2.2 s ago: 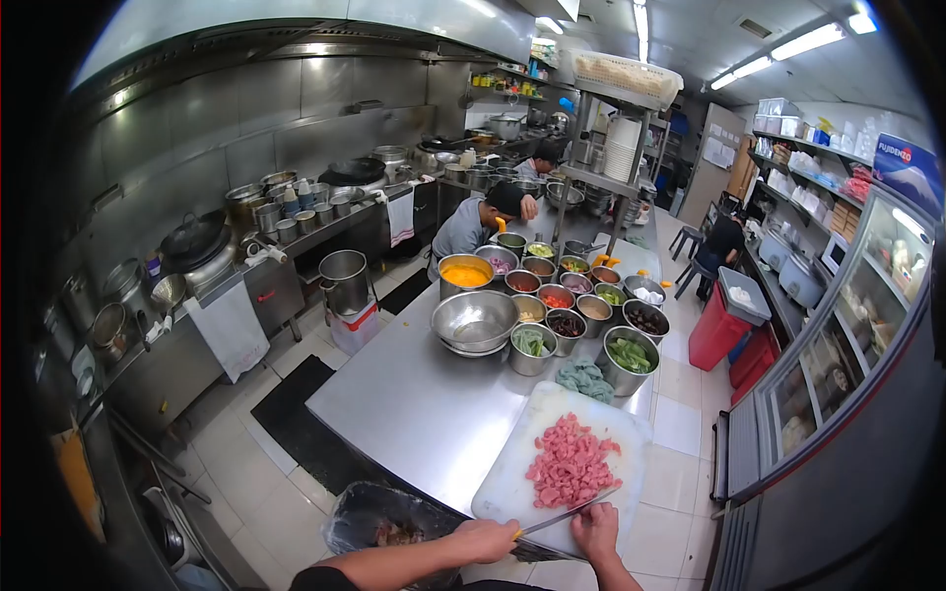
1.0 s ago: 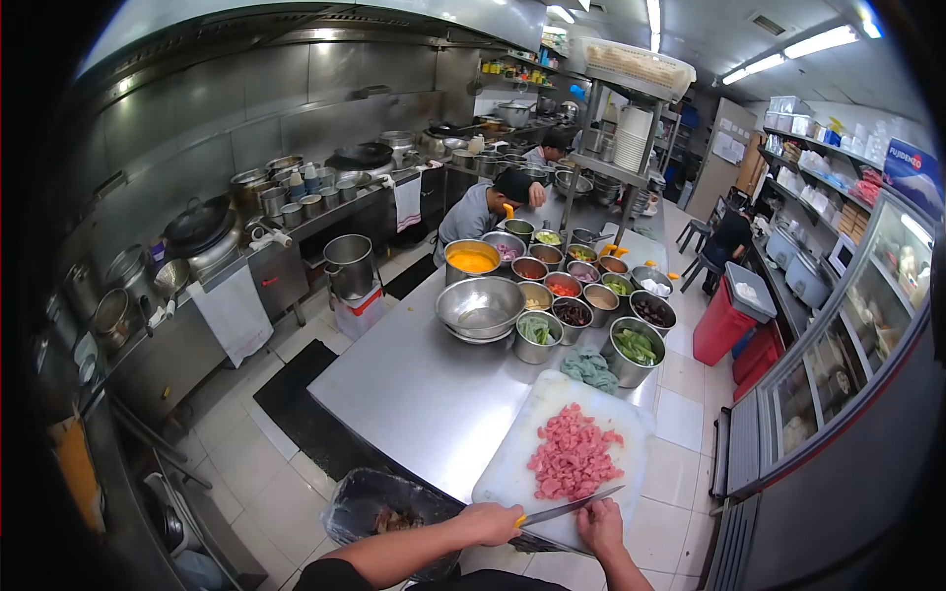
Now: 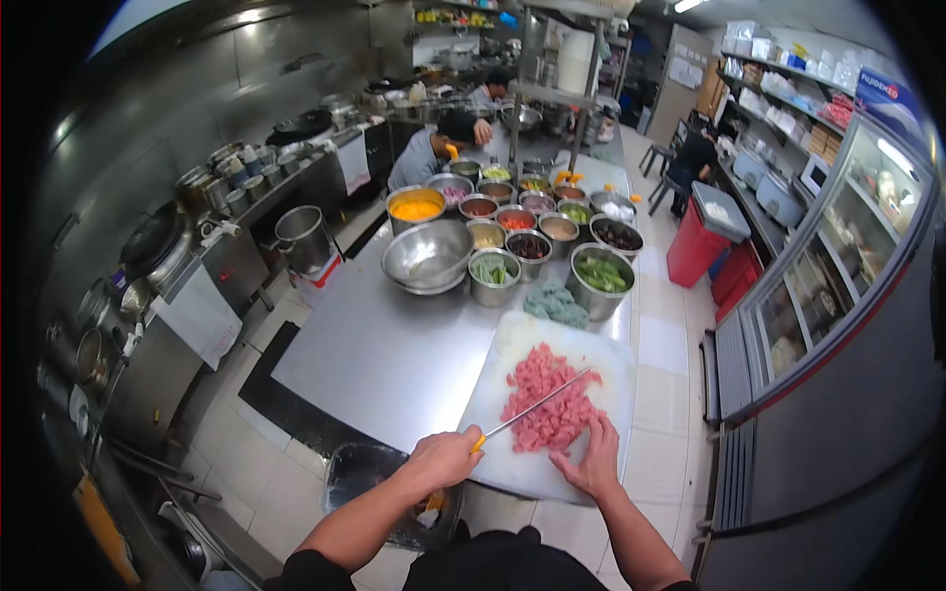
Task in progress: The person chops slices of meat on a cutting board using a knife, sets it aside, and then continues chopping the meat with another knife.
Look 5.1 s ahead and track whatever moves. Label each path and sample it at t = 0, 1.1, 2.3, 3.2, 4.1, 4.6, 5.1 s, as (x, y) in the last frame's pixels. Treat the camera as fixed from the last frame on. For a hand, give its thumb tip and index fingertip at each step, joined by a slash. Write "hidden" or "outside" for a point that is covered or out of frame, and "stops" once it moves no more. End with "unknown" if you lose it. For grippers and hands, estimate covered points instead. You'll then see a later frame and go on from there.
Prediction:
yellow-handled knife: (523, 412) (518, 389) (511, 405) (497, 427) (515, 406) (534, 396) (525, 409)
pile of diced raw meat: (550, 399) (551, 403) (551, 411) (555, 418) (548, 417) (559, 416) (559, 416)
left hand: (482, 456)/(471, 444) (476, 422)/(469, 412) (489, 452)/(477, 439) (469, 468)/(450, 462) (490, 450)/(469, 444) (503, 453)/(483, 448) (494, 451)/(475, 443)
right hand: (557, 454)/(591, 416) (538, 422)/(582, 384) (535, 421)/(556, 383) (541, 402)/(546, 394) (559, 399)/(567, 377) (578, 435)/(601, 410) (572, 435)/(599, 408)

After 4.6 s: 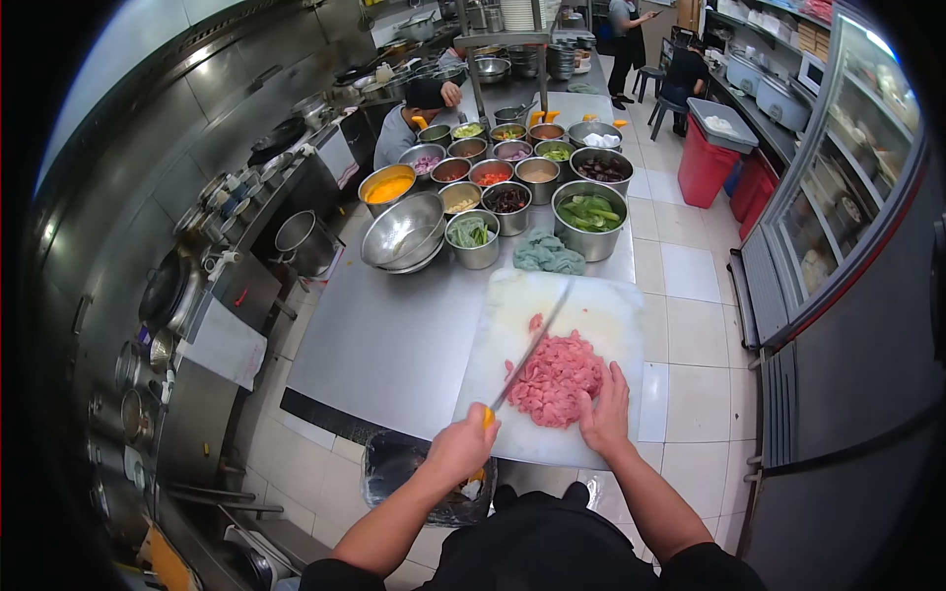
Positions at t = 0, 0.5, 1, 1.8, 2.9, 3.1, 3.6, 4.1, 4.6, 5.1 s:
yellow-handled knife: (522, 362) (517, 376) (515, 376) (520, 374) (515, 367) (513, 370) (516, 368) (507, 368) (503, 369) (517, 367)
left hand: (495, 428)/(476, 424) (490, 426)/(470, 419) (489, 424)/(469, 416) (491, 420)/(474, 412) (488, 419)/(469, 410) (486, 419)/(467, 410) (488, 423)/(470, 414) (477, 419)/(458, 408) (473, 418)/(457, 407) (487, 422)/(469, 411)

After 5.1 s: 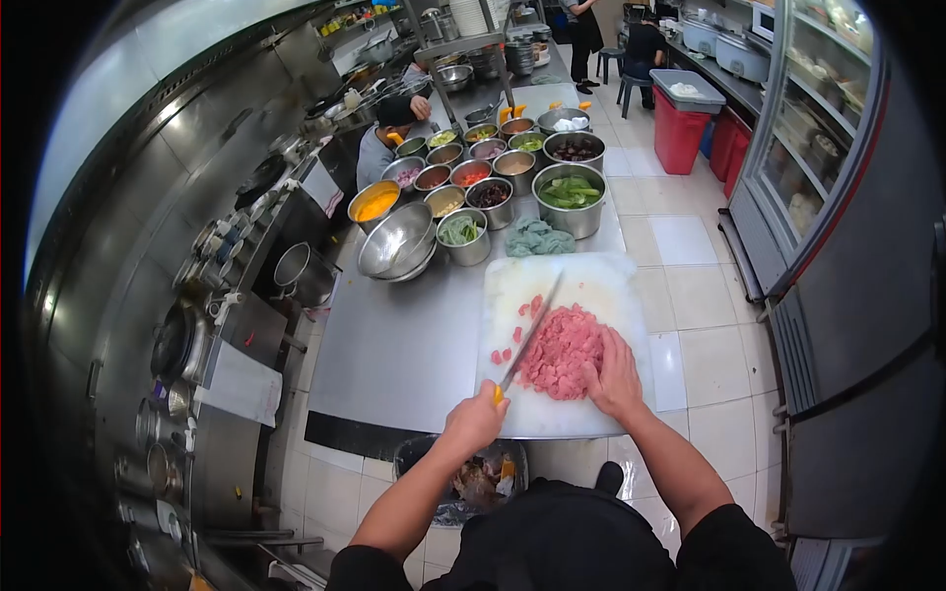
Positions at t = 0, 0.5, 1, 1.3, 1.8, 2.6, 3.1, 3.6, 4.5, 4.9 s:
yellow-handled knife: (525, 346) (527, 359) (531, 360) (530, 362) (502, 342) (526, 349) (527, 353) (516, 357) (512, 372) (501, 387)
left hand: (505, 403)/(487, 396) (504, 402)/(485, 397) (508, 407)/(489, 402) (508, 409)/(489, 404) (483, 396)/(468, 391) (506, 397)/(487, 392) (505, 402)/(487, 396) (500, 399)/(481, 394) (499, 415)/(488, 402) (492, 419)/(481, 410)
right hand: (584, 366)/(608, 327) (585, 365)/(608, 327) (587, 364)/(610, 326) (587, 365)/(609, 329) (585, 365)/(608, 328) (585, 364)/(607, 328) (585, 365)/(608, 328) (585, 365)/(607, 327) (490, 308)/(487, 298) (495, 297)/(497, 293)

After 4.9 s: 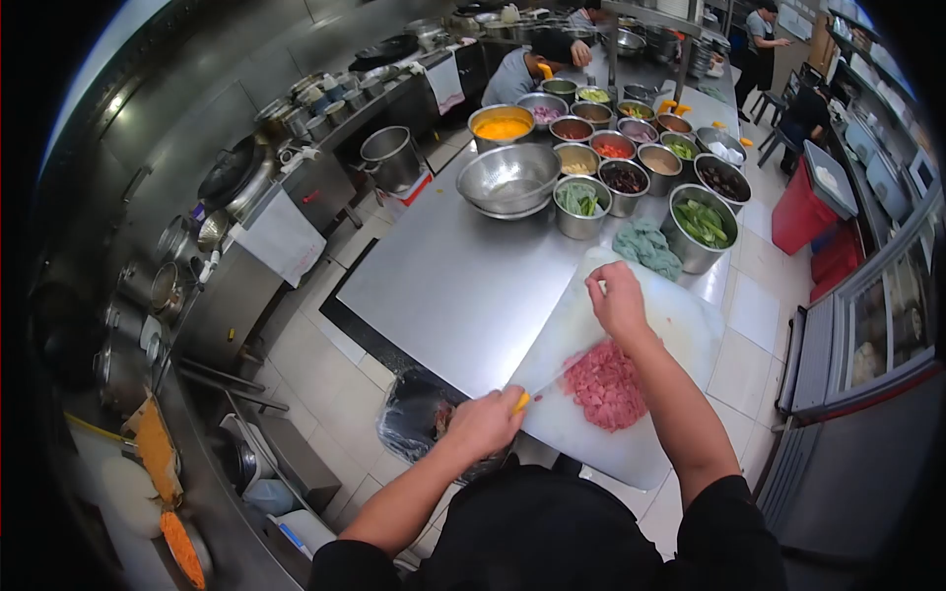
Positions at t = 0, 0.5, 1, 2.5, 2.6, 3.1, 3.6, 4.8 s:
yellow-handled knife: (547, 384) (548, 344) (582, 359) (567, 363) (569, 356) (571, 366) (559, 337) (614, 388)
left hand: (522, 411)/(515, 395) (510, 392)/(501, 375) (538, 408)/(526, 394) (526, 409)/(509, 396) (527, 408)/(509, 394) (528, 409)/(512, 394) (512, 385)/(499, 374) (573, 425)/(557, 408)
right hand: (588, 290)/(592, 287) (542, 401)/(543, 397) (616, 379)/(622, 366) (636, 409)/(674, 384) (637, 408)/(675, 383) (637, 408)/(674, 383) (636, 407)/(673, 382) (643, 408)/(682, 385)

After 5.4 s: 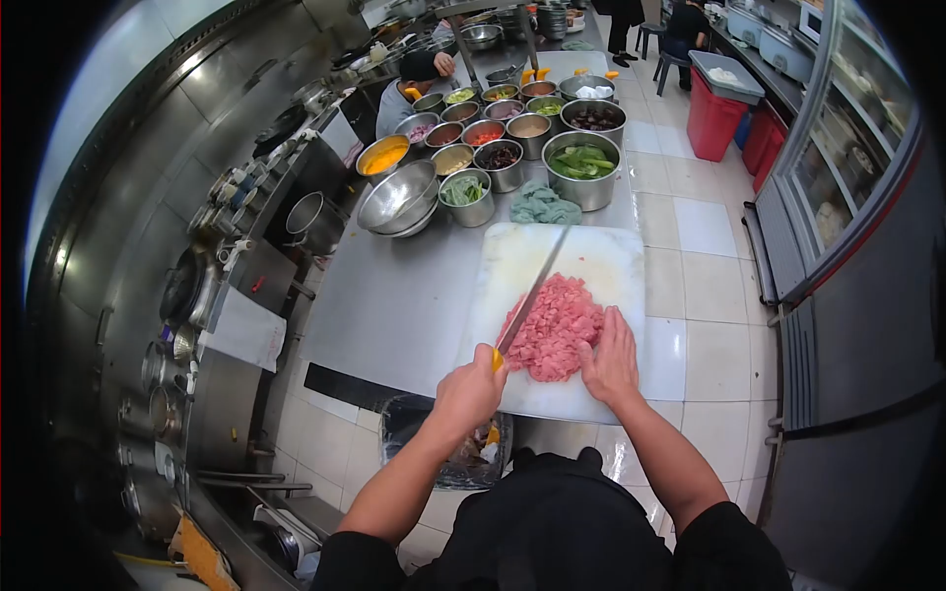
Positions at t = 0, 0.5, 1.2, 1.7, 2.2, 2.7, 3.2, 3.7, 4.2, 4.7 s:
yellow-handled knife: (526, 309) (526, 326) (523, 326) (518, 330) (515, 330) (514, 321) (523, 313) (533, 332) (524, 318) (526, 331)
left hand: (509, 374)/(488, 367) (499, 379)/(480, 371) (496, 381)/(478, 372) (495, 381)/(478, 373) (492, 381)/(476, 375) (489, 377)/(474, 369) (496, 378)/(478, 368) (507, 381)/(491, 374) (498, 381)/(480, 375) (496, 382)/(479, 373)

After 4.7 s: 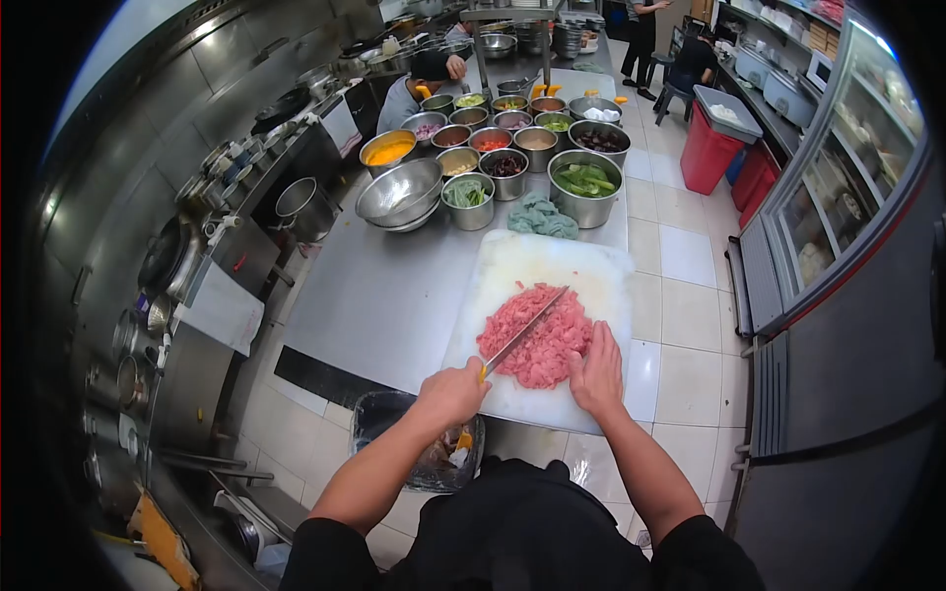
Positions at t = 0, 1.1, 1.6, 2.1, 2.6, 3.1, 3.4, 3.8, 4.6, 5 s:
yellow-handled knife: (520, 335) (500, 330) (501, 337) (499, 321) (497, 334) (472, 341) (491, 345) (486, 353) (503, 342) (536, 356)
left hand: (487, 383)/(470, 373) (471, 378)/(454, 367) (474, 387)/(458, 379) (474, 376)/(459, 364) (481, 394)/(467, 378) (462, 391)/(456, 374) (481, 408)/(476, 374) (472, 414)/(467, 385) (484, 415)/(477, 392) (512, 411)/(492, 406)
right hand: (570, 354)/(600, 323) (570, 356)/(599, 325) (585, 339)/(613, 317) (623, 294)/(631, 288) (566, 299)/(567, 288) (478, 291)/(479, 277) (440, 303)/(438, 290) (437, 290)/(441, 288) (566, 362)/(568, 354) (595, 367)/(616, 343)

